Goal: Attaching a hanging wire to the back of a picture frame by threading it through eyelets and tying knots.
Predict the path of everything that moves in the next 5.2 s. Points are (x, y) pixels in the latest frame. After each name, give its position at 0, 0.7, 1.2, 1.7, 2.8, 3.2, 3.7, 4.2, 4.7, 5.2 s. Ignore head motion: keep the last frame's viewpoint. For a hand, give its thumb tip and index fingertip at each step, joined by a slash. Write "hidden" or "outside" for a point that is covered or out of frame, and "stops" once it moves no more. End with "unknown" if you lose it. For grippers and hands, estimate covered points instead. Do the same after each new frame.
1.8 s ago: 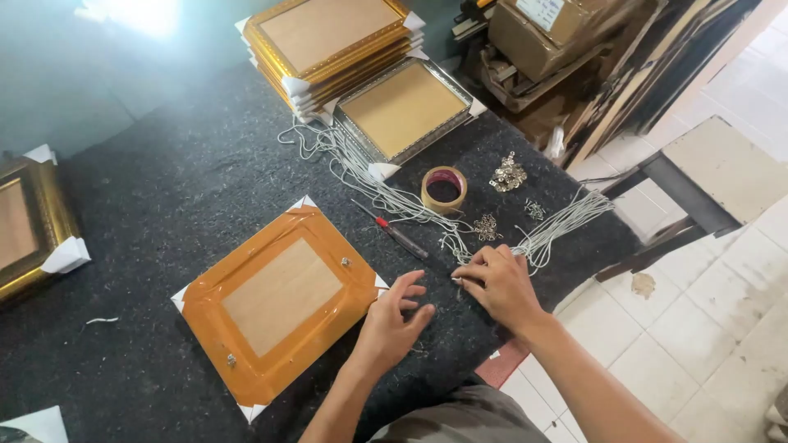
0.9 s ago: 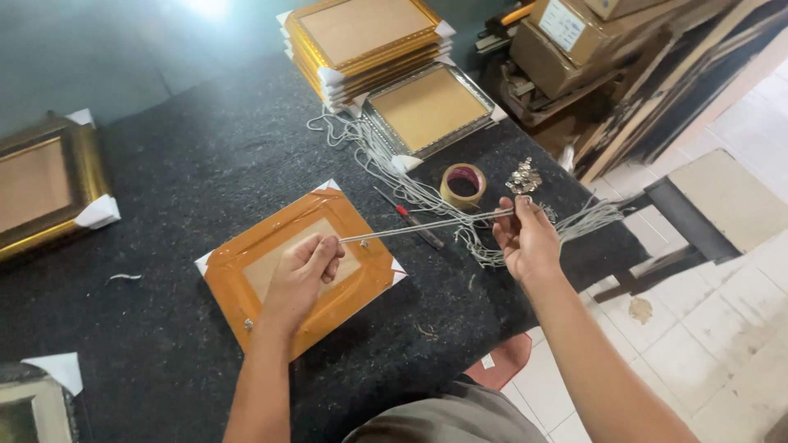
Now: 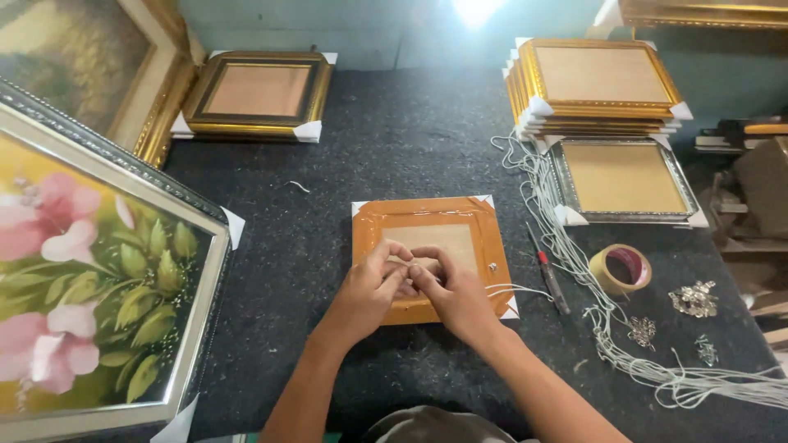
white hanging cord: (490, 288) (472, 308) (459, 310) (454, 308) (386, 298) (384, 299) (380, 299) (380, 297) (376, 298) (373, 294)
left hand: (401, 270)/(412, 258) (336, 283)/(339, 272) (363, 275)/(356, 283) (355, 274)/(355, 274) (354, 276)/(358, 275) (354, 275)/(355, 276) (354, 274)/(354, 276) stops
right hand: (412, 270)/(410, 253) (397, 284)/(399, 279) (384, 280)/(389, 277) (382, 277)/(387, 275) (390, 253)/(388, 254) (393, 255)/(393, 255) (388, 254)/(385, 255) stops

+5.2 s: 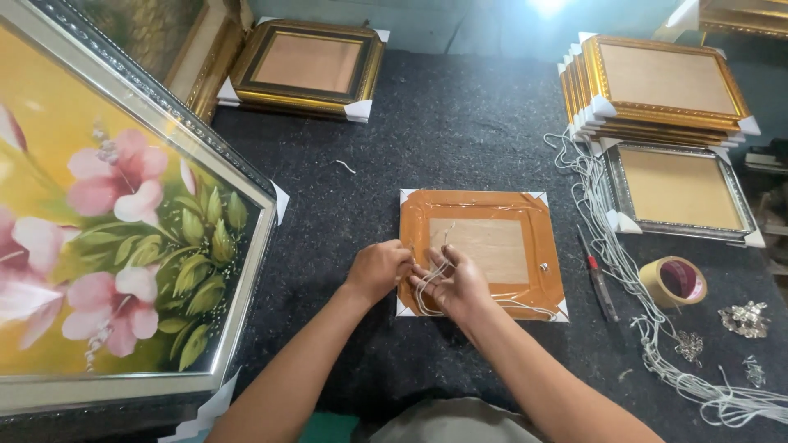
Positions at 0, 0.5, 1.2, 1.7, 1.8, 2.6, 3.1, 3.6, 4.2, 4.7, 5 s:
white hanging cord: (427, 288) (428, 288) (431, 287) (494, 309) stops
right hand: (450, 248)/(443, 247) (451, 250)/(445, 249) (439, 242)/(437, 246) (412, 271)/(421, 272) (412, 272)/(417, 269) (413, 267)/(419, 270) (413, 265)/(413, 260) (410, 272)/(416, 272) (410, 271)/(421, 272) (410, 268)/(416, 267) (412, 266)/(417, 266)

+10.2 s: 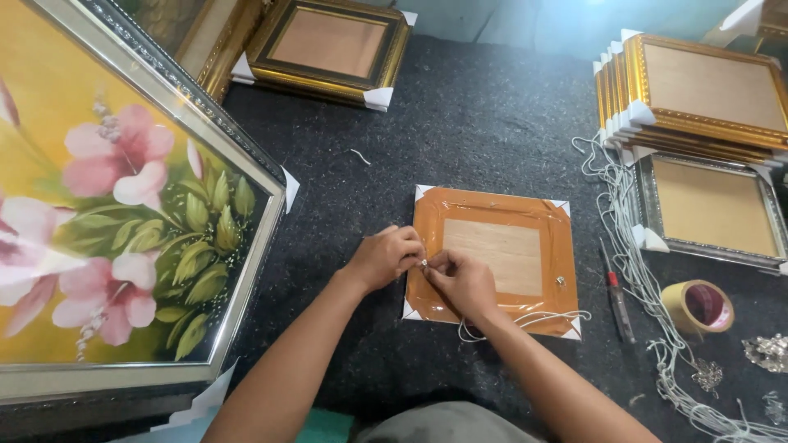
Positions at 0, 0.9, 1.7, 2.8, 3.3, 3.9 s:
white hanging cord: (512, 322) (520, 306) (530, 271) (515, 263) (587, 257) (600, 281)
left hand: (419, 263)/(414, 262) (505, 235)/(505, 233) (518, 265)/(518, 256) (494, 274)/(487, 234) (461, 298)/(446, 253) (459, 297)/(447, 252)
right hand: (426, 273)/(429, 265) (593, 304)/(582, 293) (548, 252)/(532, 268) (559, 258)/(558, 249) (744, 238)/(750, 246) (775, 293)/(786, 302)

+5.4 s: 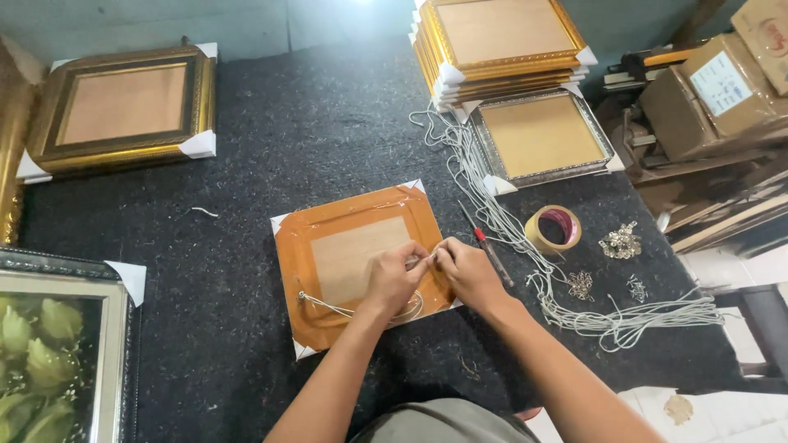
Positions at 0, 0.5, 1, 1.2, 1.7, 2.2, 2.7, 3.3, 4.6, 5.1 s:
white hanging cord: (392, 315) (391, 316) (386, 318) (387, 319) (376, 318) (376, 317) (375, 316) stops
left hand: (431, 259)/(429, 258) (419, 256)/(420, 256) (412, 259)/(414, 258) (415, 258)/(416, 254) (424, 265)/(420, 263) stops
right hand: (438, 253)/(436, 256) (431, 261)/(434, 258) (428, 267)/(430, 259) (432, 259)/(433, 259) (440, 266)/(444, 253) (439, 267)/(438, 256) (439, 267)/(440, 257) (440, 267)/(440, 258) (433, 267)/(433, 253) (435, 258)/(441, 277)

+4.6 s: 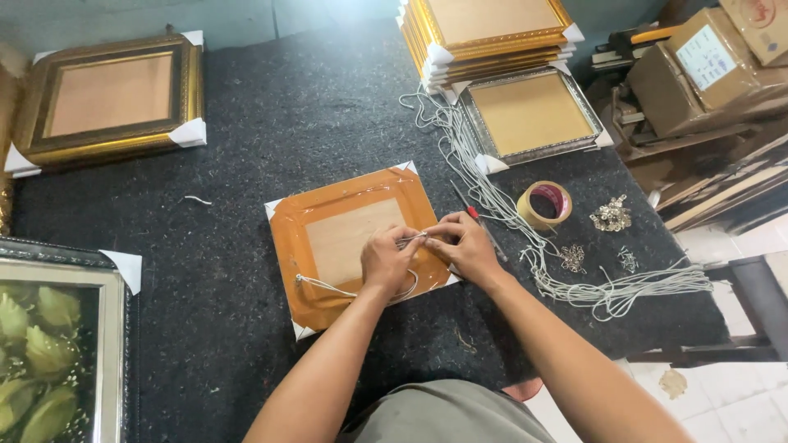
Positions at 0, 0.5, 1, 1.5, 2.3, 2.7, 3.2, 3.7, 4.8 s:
right hand: (426, 244)/(426, 231) (428, 235)/(435, 254) (430, 241)/(430, 234) (437, 242)/(436, 232) (438, 242)/(433, 234) (439, 242)/(434, 234) (437, 242)/(434, 234) (438, 243)/(433, 234) (439, 227)/(442, 227)

